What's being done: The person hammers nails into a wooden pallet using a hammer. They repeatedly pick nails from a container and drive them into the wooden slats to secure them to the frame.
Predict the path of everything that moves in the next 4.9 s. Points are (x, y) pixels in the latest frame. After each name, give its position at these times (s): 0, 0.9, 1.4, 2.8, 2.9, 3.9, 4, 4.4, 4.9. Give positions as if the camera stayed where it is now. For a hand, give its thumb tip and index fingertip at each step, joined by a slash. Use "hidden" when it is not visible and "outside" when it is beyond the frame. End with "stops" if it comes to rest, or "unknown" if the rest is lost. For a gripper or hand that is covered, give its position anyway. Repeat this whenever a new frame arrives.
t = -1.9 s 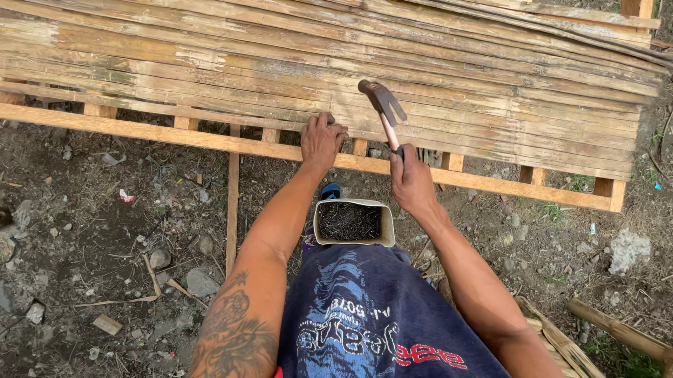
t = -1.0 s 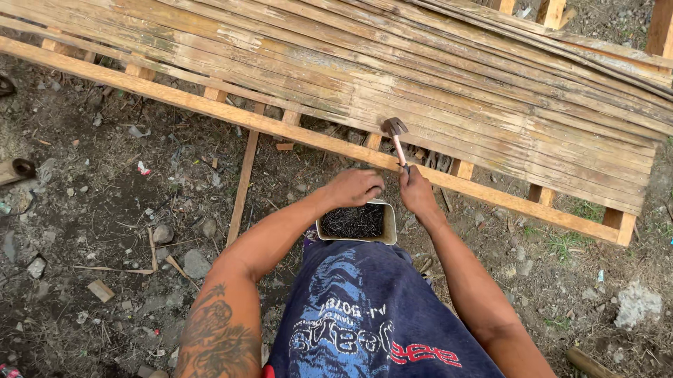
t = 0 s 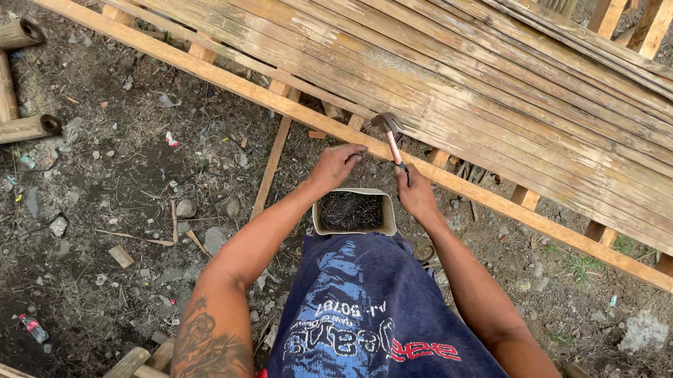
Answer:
claw hammer with pale handle and black grip: (392, 142) (382, 122) (408, 122) (378, 122) (378, 128) (318, 109) (311, 104) (294, 79) (279, 72)
long bamboo slat: (379, 118) (341, 102) (349, 106) (332, 101) stops
left hand: (360, 158)/(363, 149) (355, 105)/(355, 100) (349, 106)/(351, 85) (343, 112)/(350, 88) (353, 149)/(354, 146) (269, 115)/(274, 109) (266, 81)/(269, 73) (282, 75)/(278, 70) (264, 76)/(271, 67)
right hand: (398, 170)/(402, 175) (375, 140)/(380, 145) (396, 152)/(397, 148) (378, 147)/(386, 152) (379, 146)/(386, 151) (316, 133)/(327, 142) (309, 129)/(320, 137) (289, 106)/(301, 105) (288, 91)/(298, 91)

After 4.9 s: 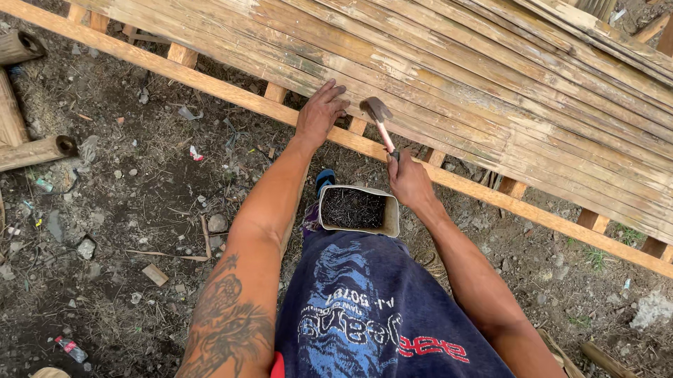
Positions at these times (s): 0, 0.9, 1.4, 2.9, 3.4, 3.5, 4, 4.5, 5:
claw hammer with pale handle and black grip: (382, 129) (381, 120) (385, 133) (306, 92) (288, 63) (310, 54) (334, 86) (280, 83) (276, 70)
left hand: (338, 116)/(346, 108) (340, 118)/(346, 109) (343, 122)/(347, 108) (270, 78)/(268, 74) (267, 79)/(260, 65) (260, 80)/(246, 54) (260, 86)/(247, 60) (256, 92)/(244, 66) (305, 143)/(307, 136)
right hand: (395, 151)/(400, 148) (389, 154)/(396, 160) (390, 162)/(396, 165) (315, 119)/(327, 125) (303, 96)/(312, 106) (309, 93)/(314, 98) (298, 95)/(307, 93) (295, 95)/(307, 100) (297, 93)/(310, 94)

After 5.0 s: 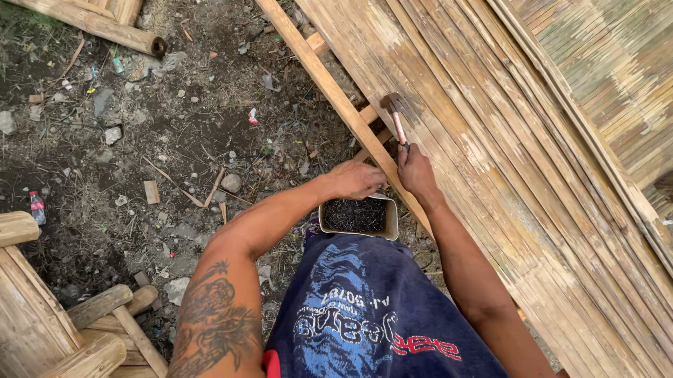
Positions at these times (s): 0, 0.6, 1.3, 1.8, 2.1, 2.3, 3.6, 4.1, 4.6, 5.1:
claw hammer with pale handle and black grip: (397, 124) (400, 129) (399, 98) (397, 71) (419, 75) (424, 57) (421, 92) (508, 164) (603, 196) (605, 215)
left hand: (374, 192)/(379, 188) (358, 210)/(356, 211) (359, 70)/(362, 62) (374, 68)/(374, 64) (369, 66)/(375, 37) (368, 65)/(375, 37) (362, 63)/(376, 31) (466, 140)/(475, 139) (577, 164)/(591, 157) (584, 174)/(597, 177)
right hand: (399, 153)/(406, 160) (401, 154)/(406, 162) (394, 125)/(397, 131) (395, 98)/(398, 105) (411, 92)/(412, 96) (418, 81)/(414, 90) (406, 123)/(405, 130) (477, 174)/(475, 181) (575, 202)/(569, 207) (583, 227)/(603, 233)

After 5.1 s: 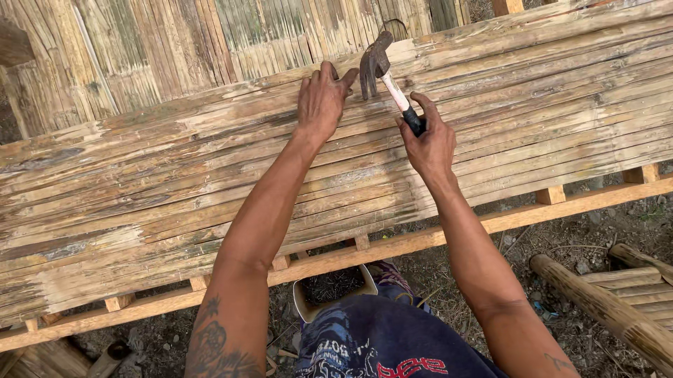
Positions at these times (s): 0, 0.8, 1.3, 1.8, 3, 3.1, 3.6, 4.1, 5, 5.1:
claw hammer with pale handle and black grip: (392, 88) (396, 185) (482, 236) (638, 272) outside outside outside outside outside outside
long bamboo slat: (336, 76) (351, 161) (341, 158) (341, 158) (592, 193) (594, 191) (625, 189) (616, 189) (630, 193) (621, 190)
left hand: (342, 88)/(353, 70) (344, 196)/(359, 179) (403, 312)/(408, 311) (521, 315)/(522, 314) (668, 180)/outside (672, 179)/outside outside outside outside outside
right hand: (399, 120)/(417, 95) (402, 213)/(416, 188) (480, 263)/(491, 251) (626, 300)/(633, 291) outside outside outside outside outside outside

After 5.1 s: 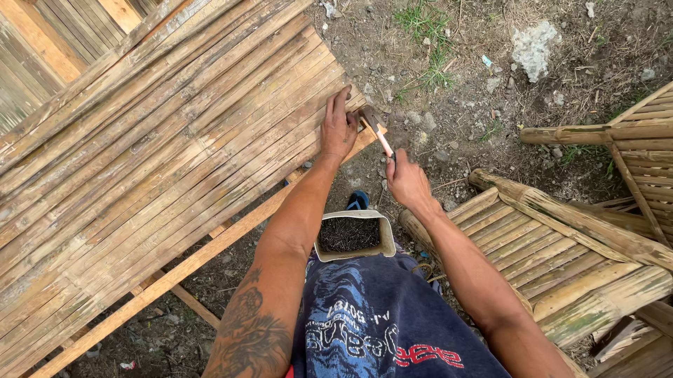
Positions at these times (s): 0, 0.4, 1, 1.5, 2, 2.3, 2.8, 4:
claw hammer with pale handle and black grip: (380, 134) (390, 113) (384, 126) (378, 112) (379, 132) (379, 135) (365, 144) (353, 147)
left hand: (347, 113)/(347, 86) (346, 113)/(345, 81) (259, 150)/(238, 126) outside (329, 230)/(329, 231) (328, 225)/(328, 225) (329, 228)/(333, 218) (302, 156)/(294, 138)
right hand: (396, 157)/(399, 145) (395, 152)/(398, 153) (387, 148)/(391, 149) (383, 145)/(386, 148) (382, 158)/(387, 162) (384, 161)/(387, 167) (372, 168)/(378, 167) (372, 177)/(371, 172)

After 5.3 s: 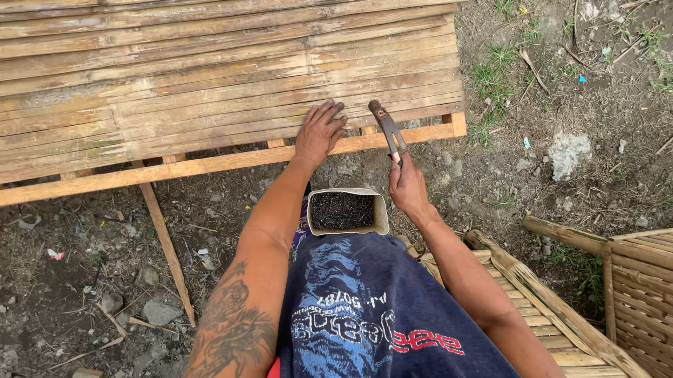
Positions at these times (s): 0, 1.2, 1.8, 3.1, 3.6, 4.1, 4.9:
claw hammer with pale handle and black grip: (391, 136) (362, 132) (325, 121) (359, 125) (360, 142) (270, 121) (239, 107)
long bamboo slat: (237, 140) (237, 140) (237, 140) (237, 140) (237, 140) (237, 140) (188, 114)
left hand: (343, 132)/(345, 120) (317, 141)/(315, 133) (311, 119)/(308, 112) (357, 179)/(355, 175) (360, 206)/(356, 209) (234, 140)/(233, 133) (230, 109)/(227, 104)
right hand: (393, 158)/(397, 153) (372, 155)/(379, 159) (340, 147)/(347, 146) (369, 144)/(375, 144) (376, 159)/(381, 157) (288, 147)/(297, 148) (250, 137)/(259, 137)

